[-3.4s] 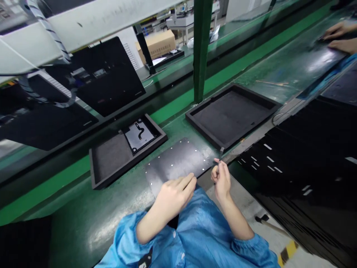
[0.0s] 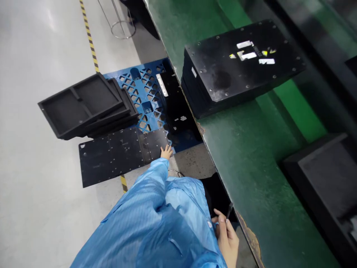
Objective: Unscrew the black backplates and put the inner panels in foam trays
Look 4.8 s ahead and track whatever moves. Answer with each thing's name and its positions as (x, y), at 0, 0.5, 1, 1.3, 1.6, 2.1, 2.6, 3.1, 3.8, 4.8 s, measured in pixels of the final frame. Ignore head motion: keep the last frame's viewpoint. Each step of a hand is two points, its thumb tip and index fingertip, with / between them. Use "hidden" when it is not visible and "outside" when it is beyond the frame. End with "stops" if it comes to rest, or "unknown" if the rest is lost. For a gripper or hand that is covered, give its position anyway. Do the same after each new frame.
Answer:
thin black pry tool: (229, 212) (230, 229) (232, 252) (234, 265) outside outside outside outside outside hidden
black backplate with white labels: (245, 59) (245, 59) (243, 69) (235, 120) (232, 196) outside outside outside stops
left hand: (174, 154)/(178, 152) (186, 152)/(187, 148) (231, 110)/(244, 88) (208, 157)/(224, 149) (191, 195)/(209, 211) (220, 247)/(231, 264) outside/(303, 259) outside outside outside

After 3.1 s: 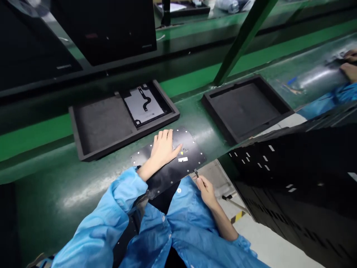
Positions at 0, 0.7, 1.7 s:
left hand: (180, 144)/(173, 131) (181, 145)/(174, 131) (180, 172)/(187, 159)

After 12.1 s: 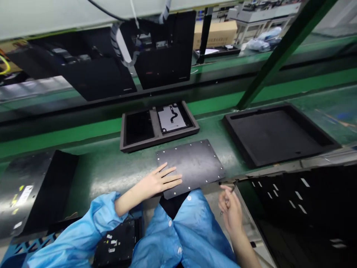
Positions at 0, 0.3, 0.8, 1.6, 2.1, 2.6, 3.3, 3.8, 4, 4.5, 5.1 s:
thin black pry tool: (230, 189) (221, 189) (209, 189) (211, 189) (218, 189) (212, 185) hidden hidden hidden hidden (225, 115)
plain black backplate: (190, 167) (191, 167) (192, 165) (192, 165) (192, 165) (204, 144) (206, 129) (204, 129) (211, 150) (180, 157) (196, 171)
silver inner panel with black ribbon cable: hidden hidden hidden hidden hidden (194, 171) (186, 171) (162, 146) (154, 138) (137, 120) (138, 126)
left hand: (166, 184)/(182, 183) (169, 189)/(178, 171) (206, 153)/(204, 143) (206, 154)/(205, 144) (196, 190)/(202, 167) (191, 147)/(195, 146) (194, 134)/(195, 133) (194, 134)/(194, 135) (197, 153)/(197, 153) (198, 173)/(198, 163) (199, 190)/(202, 182)
right hand: (225, 189)/(221, 187) (218, 194)/(211, 192) (213, 193)/(206, 191) (214, 196)/(206, 191) (222, 195)/(218, 196) (213, 190)/(215, 187) (192, 172)/(182, 169) unknown

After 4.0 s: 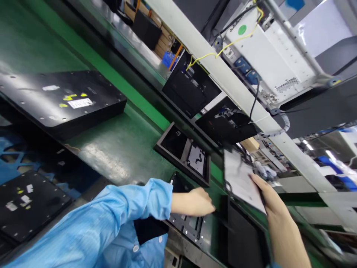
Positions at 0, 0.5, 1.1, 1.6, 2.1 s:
thin black pry tool: hidden hidden (241, 205) (215, 246) (214, 234)
plain black backplate: (219, 219) (187, 196) (188, 220) (189, 219) (188, 212)
silver inner panel with black ribbon cable: (180, 162) (179, 138) (175, 139) stops
left hand: (206, 210)/(205, 209) (192, 225)/(196, 216) (179, 240)/(184, 234) (180, 243)/(186, 240) (178, 230)/(184, 227)

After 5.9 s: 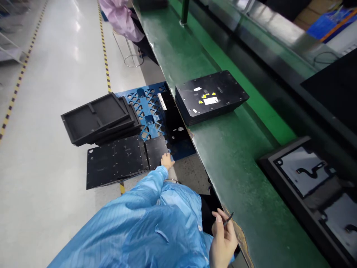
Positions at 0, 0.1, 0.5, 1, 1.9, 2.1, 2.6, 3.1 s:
thin black pry tool: (228, 220) (228, 221) (225, 218) (223, 216) (242, 222) (238, 206) (229, 212) outside
plain black backplate: (158, 151) (157, 151) (157, 149) (156, 149) (175, 170) (175, 170) hidden hidden
black backplate with yellow stickers: (211, 93) (211, 93) (211, 93) (211, 93) (216, 100) (211, 110) (222, 187) outside
left hand: (176, 158)/(173, 155) (177, 161)/(175, 158) (174, 163)/(173, 159) (172, 165)/(172, 160) (202, 120)/(210, 107) (195, 131)/(208, 120) (184, 187)/(207, 196) (222, 243)/(245, 262)

